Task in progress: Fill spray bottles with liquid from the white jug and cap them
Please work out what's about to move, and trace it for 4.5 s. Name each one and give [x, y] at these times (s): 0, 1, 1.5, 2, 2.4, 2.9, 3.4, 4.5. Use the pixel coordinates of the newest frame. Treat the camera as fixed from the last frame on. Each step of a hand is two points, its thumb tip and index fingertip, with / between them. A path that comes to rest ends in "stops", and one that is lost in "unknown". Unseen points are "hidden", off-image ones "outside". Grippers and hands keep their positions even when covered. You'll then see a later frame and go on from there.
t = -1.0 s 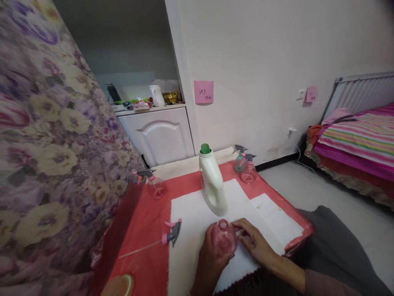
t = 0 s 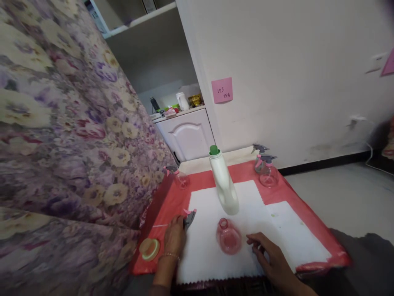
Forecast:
round pink bottle: [228, 237] [228, 237] [228, 237] [228, 237] [228, 237] [231, 237] [236, 238] [255, 243]
gray and pink spray head with tube: [187, 214] [184, 201] [189, 199] [196, 197] [216, 211] [216, 212] [225, 214] [240, 212]
right hand: [255, 248]/[247, 241] [259, 245]/[251, 240] [258, 245]/[250, 239] [258, 245]/[250, 240] [258, 246]/[250, 241] [239, 257]/[234, 223] [234, 253]/[231, 219] [252, 230]/[244, 217]

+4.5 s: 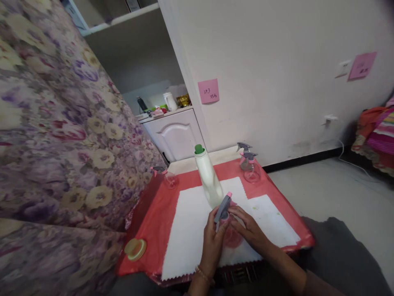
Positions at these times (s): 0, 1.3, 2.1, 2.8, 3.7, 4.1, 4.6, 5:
right hand: [231, 223]/[225, 212] [224, 221]/[220, 214] [221, 221]/[223, 215] [223, 221]/[222, 215] stops

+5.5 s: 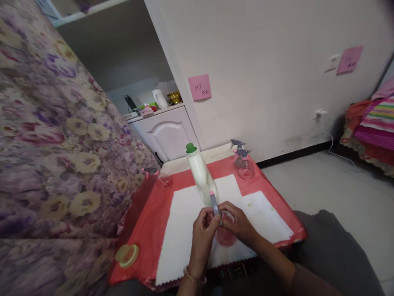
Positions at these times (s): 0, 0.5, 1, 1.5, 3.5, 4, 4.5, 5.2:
round pink bottle: [226, 233] [224, 230] [229, 227] hidden hidden [250, 179] stops
gray and pink spray head with tube: [215, 206] [216, 208] [219, 205] hidden hidden [248, 165] stops
left hand: [220, 215]/[219, 214] [212, 219]/[215, 217] [217, 228]/[218, 223] [219, 230]/[220, 227] [193, 232]/[195, 231] stops
right hand: [218, 220]/[217, 216] [225, 239]/[221, 213] [232, 230]/[222, 210] unknown

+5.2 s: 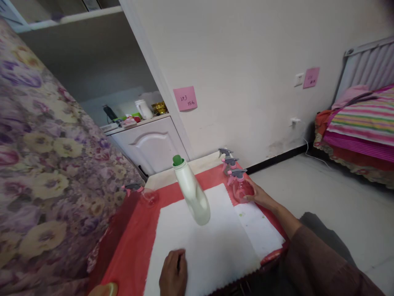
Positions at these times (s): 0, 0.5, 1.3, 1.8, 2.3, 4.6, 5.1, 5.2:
round pink bottle: [150, 197] [150, 197] [150, 197] [150, 197] [150, 197] [194, 253] [204, 257] [202, 258]
gray and pink spray head with tube: [134, 187] [134, 187] [134, 187] [134, 187] [134, 187] [174, 235] [190, 238] [189, 238]
left hand: [183, 256]/[185, 253] [184, 256]/[185, 254] [183, 256]/[185, 254] [183, 257]/[186, 255] [183, 259]/[188, 259] [197, 265]/[188, 237] [207, 269]/[197, 237] [204, 260]/[196, 239]
right hand: [245, 197]/[242, 179] [244, 196]/[243, 179] [244, 196]/[243, 179] [249, 198]/[248, 183] [240, 233]/[238, 224] [210, 274]/[205, 233] unknown

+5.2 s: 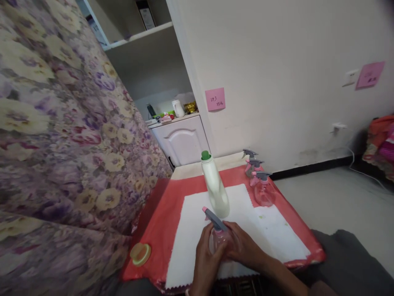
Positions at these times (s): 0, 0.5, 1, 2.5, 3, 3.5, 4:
left hand: [224, 243]/[218, 224] [222, 233]/[221, 225] stops

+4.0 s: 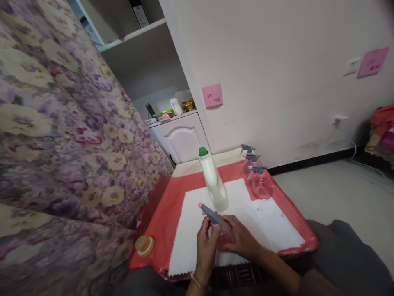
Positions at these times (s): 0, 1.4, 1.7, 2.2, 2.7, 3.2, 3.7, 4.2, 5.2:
white jug with green spout: [213, 180] [213, 180] [213, 180] [213, 180] [213, 180] [213, 180] [213, 180] [213, 180] [228, 199]
round pink bottle: [224, 235] [222, 236] [223, 235] [222, 237] [210, 232] [196, 225] stops
gray and pink spray head with tube: [212, 215] [178, 220] [156, 222] [182, 220] [178, 223] [180, 222] [179, 222] [170, 223] [170, 223]
left hand: [220, 224]/[217, 215] [193, 227]/[188, 215] [172, 222]/[166, 214] [176, 227]/[183, 218] [172, 230]/[178, 222] [175, 231]/[181, 221] [173, 232]/[179, 222] [181, 227]/[182, 219] [195, 234]/[194, 215]
right hand: [224, 250]/[221, 219] [225, 250]/[221, 219] [225, 250]/[221, 220] [224, 250]/[222, 221] [212, 243]/[213, 217] [198, 234]/[201, 212] [202, 239]/[205, 214] [215, 198]/[221, 190] [218, 197]/[227, 200]

